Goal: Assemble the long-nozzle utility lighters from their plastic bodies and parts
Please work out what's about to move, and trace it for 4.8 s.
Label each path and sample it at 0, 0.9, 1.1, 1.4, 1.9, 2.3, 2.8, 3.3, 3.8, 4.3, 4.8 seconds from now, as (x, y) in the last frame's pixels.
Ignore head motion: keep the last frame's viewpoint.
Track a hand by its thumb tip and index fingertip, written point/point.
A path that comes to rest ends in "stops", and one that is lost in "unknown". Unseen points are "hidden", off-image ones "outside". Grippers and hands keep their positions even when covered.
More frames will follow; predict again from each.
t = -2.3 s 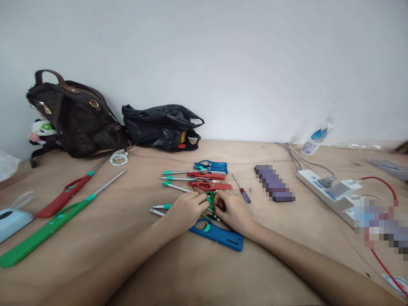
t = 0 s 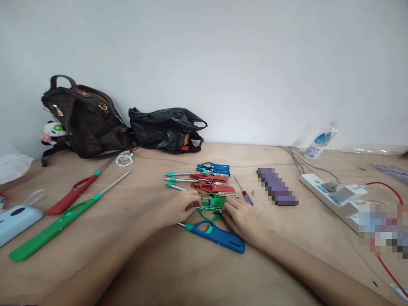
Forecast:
left hand: (193, 206)/(198, 211) (191, 207)/(196, 212) (192, 207)/(199, 212) (194, 206)/(199, 211) (190, 208)/(197, 212) (197, 210)/(206, 215) (202, 213)/(209, 214) (203, 213)/(210, 215) (195, 209)/(205, 212) (182, 197)/(187, 200) (182, 200)/(190, 204)

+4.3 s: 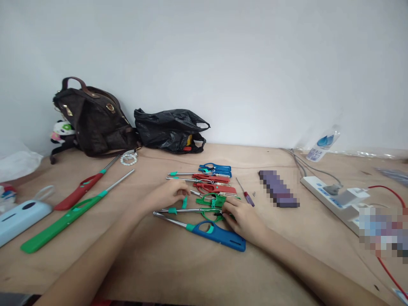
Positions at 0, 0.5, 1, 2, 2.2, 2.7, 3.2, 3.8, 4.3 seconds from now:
teal plastic trigger: (185, 202) (186, 201) (207, 204) (208, 203) (207, 207) hidden hidden (214, 213) (215, 212)
left hand: (185, 196)/(189, 199) (185, 199)/(192, 203) (208, 205)/(210, 205) (212, 207)/(214, 207) (213, 211)/(213, 210) (209, 213)/(206, 214) (210, 210)/(209, 213) (212, 209)/(213, 212) (213, 208)/(215, 212)

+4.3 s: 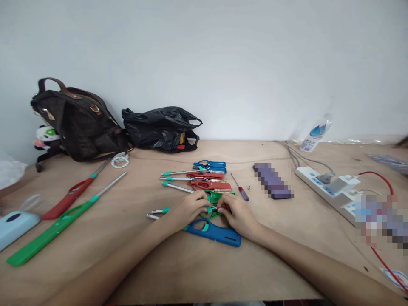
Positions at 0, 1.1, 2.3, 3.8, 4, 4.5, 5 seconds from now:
left hand: (207, 207)/(209, 210) (206, 206)/(211, 210) (205, 201)/(210, 206) (209, 208)/(209, 212) (210, 209)/(206, 214) (207, 208)/(209, 213) (195, 203)/(196, 206)

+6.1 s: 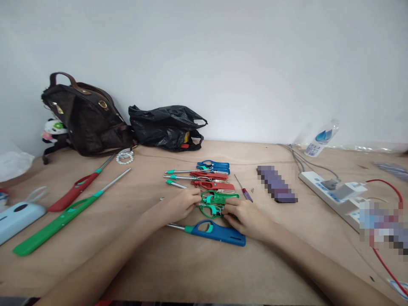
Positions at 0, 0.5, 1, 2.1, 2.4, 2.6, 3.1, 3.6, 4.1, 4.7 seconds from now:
green lighter cover half: (219, 198) (219, 198) (219, 199) (227, 192) (230, 192) (224, 200) (228, 199) (241, 190) (227, 203) (223, 207)
left hand: (193, 202)/(199, 210) (197, 202)/(198, 211) (195, 204)/(194, 212) (194, 205)/(196, 211) (198, 204)/(198, 209) (198, 205)/(199, 208) (198, 205)/(198, 209) (198, 205)/(200, 208) (198, 205)/(201, 205) (199, 206)/(206, 200)
right hand: (225, 215)/(225, 221) (225, 215)/(225, 220) (234, 198)/(230, 194) (240, 194)/(232, 189) (247, 193)/(242, 191) (245, 199)/(238, 201) (248, 203)/(236, 199) (242, 194)/(243, 197) (230, 207)/(229, 198) (224, 214)/(223, 203)

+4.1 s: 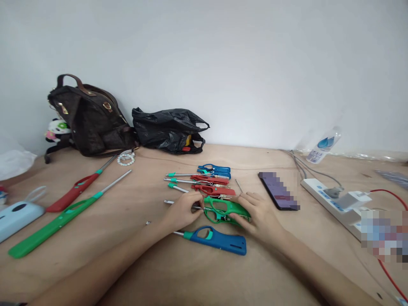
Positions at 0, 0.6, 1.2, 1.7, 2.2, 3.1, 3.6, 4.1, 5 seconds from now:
green long-nozzle lighter body: (217, 217) (214, 216) (214, 216) (215, 216) (214, 215) (214, 211) (220, 219) (225, 206) (219, 219)
green lighter cover half: (228, 208) (224, 213) (224, 214) (224, 214) (224, 213) (222, 210) (224, 219) (229, 207) (222, 219)
left hand: (199, 209)/(201, 210) (199, 210)/(207, 204) (199, 211)/(206, 208) (202, 210)/(206, 208) (202, 209)/(203, 212) (202, 208)/(207, 211) (216, 215)/(217, 222) (207, 210)/(209, 199) (214, 215)/(208, 221)
right hand: (231, 213)/(230, 203) (225, 220)/(224, 209) (226, 220)/(223, 210) (226, 219)/(222, 207) (225, 219)/(223, 209) (231, 216)/(228, 213) (222, 217)/(224, 221) (228, 208)/(231, 212) (222, 216)/(226, 223)

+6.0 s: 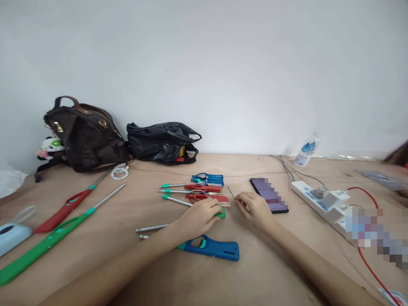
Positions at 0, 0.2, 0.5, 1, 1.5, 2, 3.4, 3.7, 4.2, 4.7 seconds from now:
left hand: (217, 218)/(220, 218) (219, 221)/(225, 213) stops
right hand: (236, 203)/(235, 208) (249, 193)/(247, 195) (251, 199)/(246, 201) (249, 202)/(247, 205) (251, 204)/(247, 205) (250, 203)/(246, 204) (230, 210)/(229, 213) (227, 214)/(226, 218) (229, 217)/(227, 219) (236, 209)/(238, 210)

